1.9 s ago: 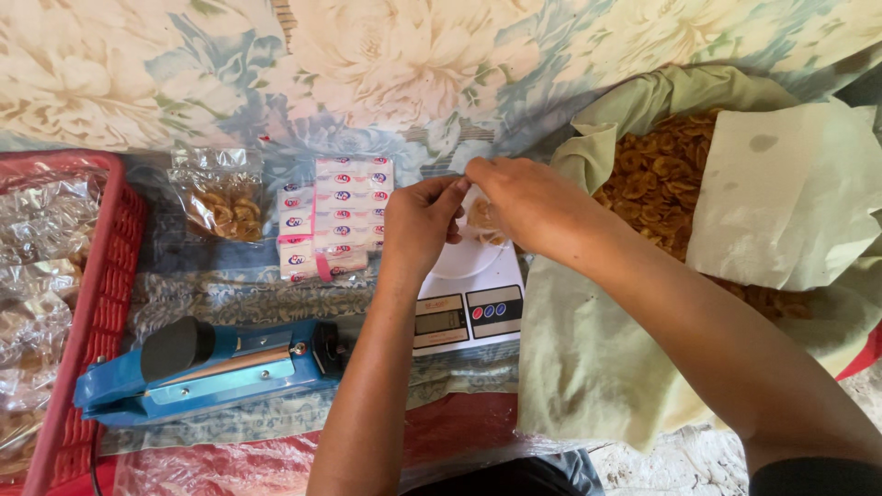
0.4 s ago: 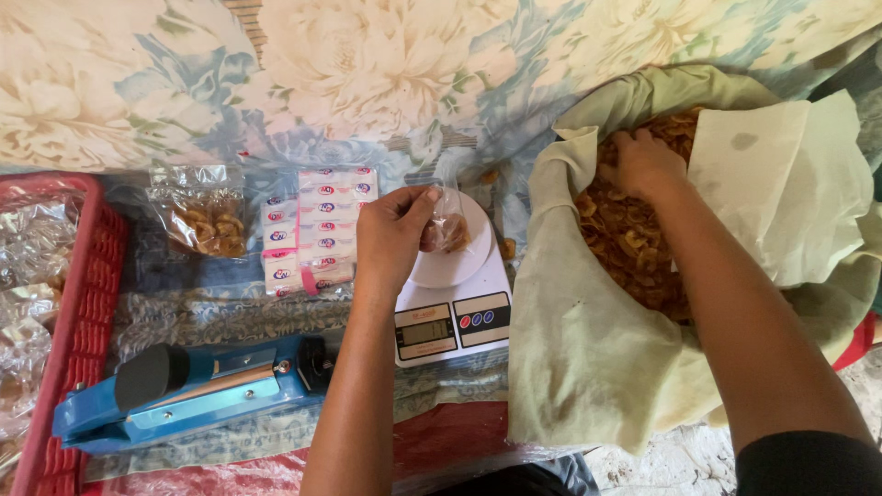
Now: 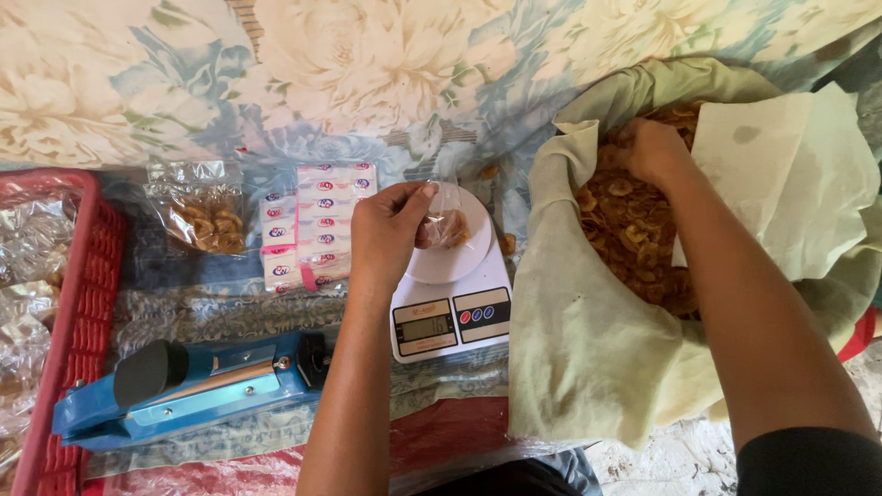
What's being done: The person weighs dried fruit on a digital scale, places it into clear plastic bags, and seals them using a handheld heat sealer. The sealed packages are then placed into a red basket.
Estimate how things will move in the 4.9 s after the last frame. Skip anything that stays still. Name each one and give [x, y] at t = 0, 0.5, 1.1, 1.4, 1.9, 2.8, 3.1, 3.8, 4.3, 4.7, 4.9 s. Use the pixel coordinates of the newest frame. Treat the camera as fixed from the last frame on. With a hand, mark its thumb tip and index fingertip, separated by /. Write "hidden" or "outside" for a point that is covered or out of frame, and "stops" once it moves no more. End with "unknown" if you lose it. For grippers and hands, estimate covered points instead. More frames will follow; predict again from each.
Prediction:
small clear plastic bag of dried fruit: [442, 219] [441, 220] [446, 222] [433, 224] [429, 229] [436, 197] [427, 202] [432, 200] [435, 209] [426, 215] [430, 206]
pinch of dried fruit slices: hidden [636, 145] [422, 169] [421, 193] hidden hidden hidden hidden hidden hidden hidden
left hand: [427, 187]/[434, 190] [424, 188]/[433, 193] [421, 184]/[430, 193] [406, 184]/[418, 191] [405, 187]/[417, 191] [362, 195]/[378, 181] [440, 246]/[404, 191] [421, 235]/[407, 192] [391, 210]/[402, 198] [390, 199]/[405, 191] [397, 197]/[405, 181]
right hand: [611, 155]/[626, 139] [644, 145]/[634, 124] [435, 169]/[415, 142] [438, 200]/[416, 175] [422, 195]/[408, 170] [466, 180]/[464, 174] [474, 180]/[469, 167] [466, 177]/[463, 170] [447, 187]/[444, 181] stops

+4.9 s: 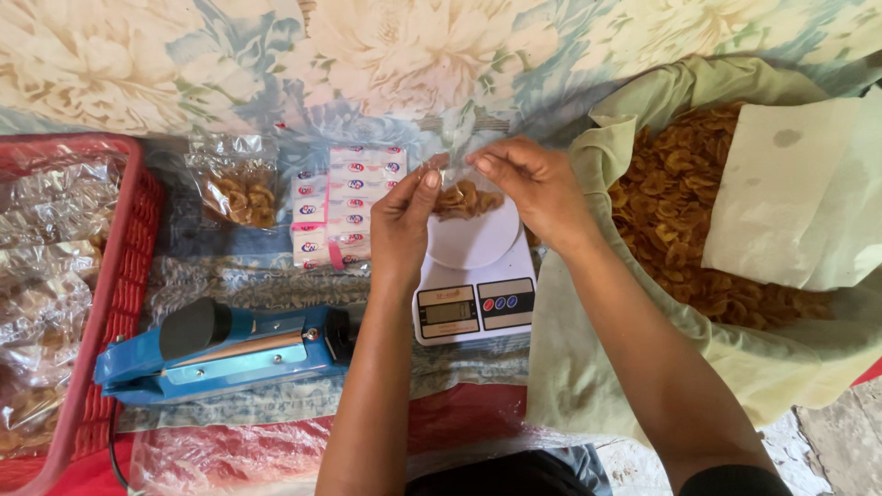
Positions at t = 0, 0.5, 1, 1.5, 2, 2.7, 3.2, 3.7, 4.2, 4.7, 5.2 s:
small clear plastic bag of dried fruit: [466, 187] [458, 205] [457, 218] [451, 211] [462, 216] stops
pinch of dried fruit slices: hidden hidden hidden hidden hidden hidden hidden hidden hidden [657, 139] [549, 184]
left hand: [433, 176]/[441, 162] [457, 209]/[438, 173] [442, 217]/[438, 198] [436, 218]/[434, 201] [434, 204]/[417, 179] [408, 203]/[396, 174] [420, 220]/[414, 196] [423, 222]/[420, 199] [422, 224]/[422, 203] [422, 222]/[424, 203] [469, 253]/[435, 217]
right hand: [483, 163]/[476, 162] [488, 201]/[489, 173] [477, 228]/[478, 213] [477, 234]/[467, 211] [567, 213]/[561, 169] [673, 133]/[671, 124] [671, 146]/[660, 123] [666, 171]/[658, 133] [635, 145]/[666, 118] [666, 141]/[665, 138] [576, 182]/[560, 173]

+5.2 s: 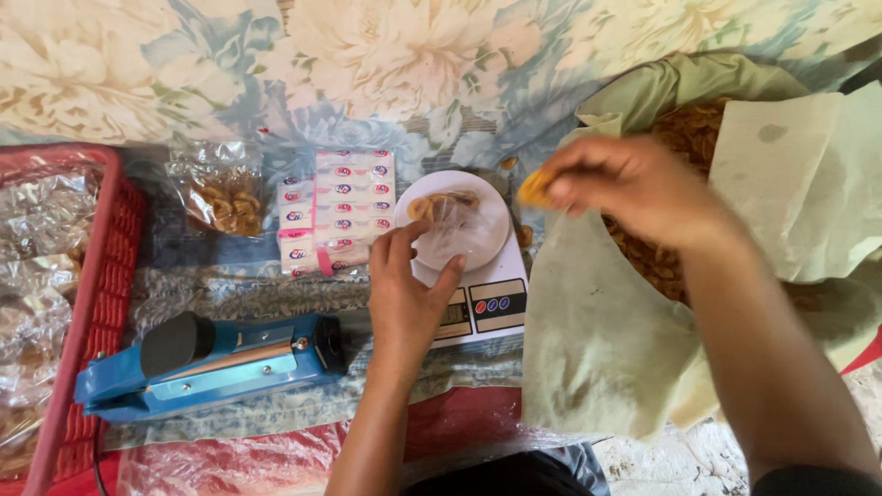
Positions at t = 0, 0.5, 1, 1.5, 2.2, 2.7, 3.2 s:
small clear plastic bag of dried fruit: [449, 223] [440, 209] [439, 210] [440, 207] stops
pinch of dried fruit slices: [536, 189] [448, 219] hidden hidden [452, 203] [451, 216] [442, 204]
left hand: [459, 260]/[423, 225] [437, 231]/[430, 224] [446, 231]/[443, 229] [449, 231]/[447, 227] [437, 218]/[434, 217] [430, 211]/[429, 212] [429, 211]/[427, 211]
right hand: [563, 186]/[547, 178] [466, 251]/[467, 243] [456, 221]/[455, 219] [463, 206]/[465, 205] [467, 212]/[454, 169] [475, 216]/[455, 184] [468, 214]/[454, 182]

